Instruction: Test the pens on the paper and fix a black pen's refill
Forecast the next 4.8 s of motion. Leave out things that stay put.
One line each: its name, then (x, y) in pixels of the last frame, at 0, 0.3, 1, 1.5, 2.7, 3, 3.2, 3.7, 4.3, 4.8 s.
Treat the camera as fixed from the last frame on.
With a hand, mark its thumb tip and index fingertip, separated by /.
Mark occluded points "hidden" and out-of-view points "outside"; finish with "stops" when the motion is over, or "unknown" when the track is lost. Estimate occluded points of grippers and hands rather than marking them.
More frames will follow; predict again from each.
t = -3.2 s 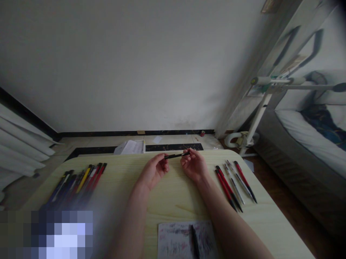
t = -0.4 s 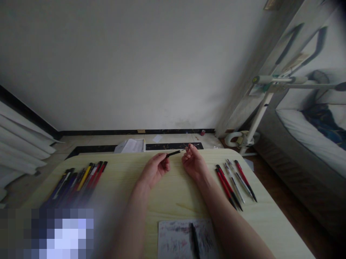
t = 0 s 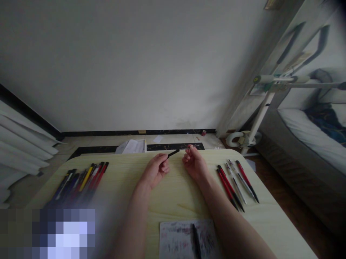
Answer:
black pen barrel with refill: (173, 153) (174, 155) (184, 195) (162, 208) (169, 210) (161, 205) (164, 186) (170, 180) stops
left hand: (167, 157)/(165, 161) (168, 157)/(167, 160) (188, 187)/(193, 183) (166, 203)/(172, 192) (176, 210)/(177, 205) (164, 196)/(171, 185) (163, 174)/(172, 169) (173, 169)/(179, 167) (173, 169)/(178, 170) (172, 169)/(177, 170)
right hand: (191, 148)/(191, 146) (192, 147)/(189, 147) (185, 173)/(178, 168) (207, 252)/(197, 234) (194, 227)/(194, 223) (197, 211)/(193, 211) (191, 187)/(191, 187) (191, 168)/(194, 170) (192, 168)/(192, 162) (194, 165)/(193, 160)

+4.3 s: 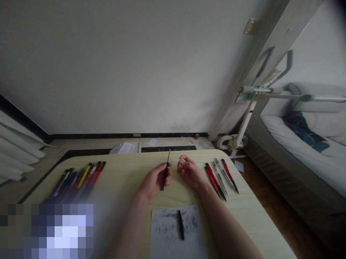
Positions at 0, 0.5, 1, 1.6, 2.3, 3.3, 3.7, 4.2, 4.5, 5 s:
left hand: (166, 165)/(171, 166) (165, 165)/(169, 166) (166, 167)/(171, 169) (169, 169)/(177, 169) (171, 170)/(173, 170) stops
right hand: (182, 164)/(182, 159) (184, 161)/(184, 157) (185, 160)/(185, 159) (187, 159)/(187, 159) stops

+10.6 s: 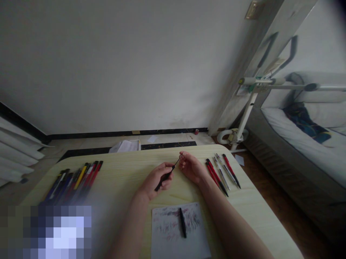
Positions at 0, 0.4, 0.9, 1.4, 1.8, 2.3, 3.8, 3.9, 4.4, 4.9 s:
right hand: (184, 155)/(182, 153) (183, 156)/(180, 155) (181, 157)/(179, 156) (181, 158)/(179, 157) stops

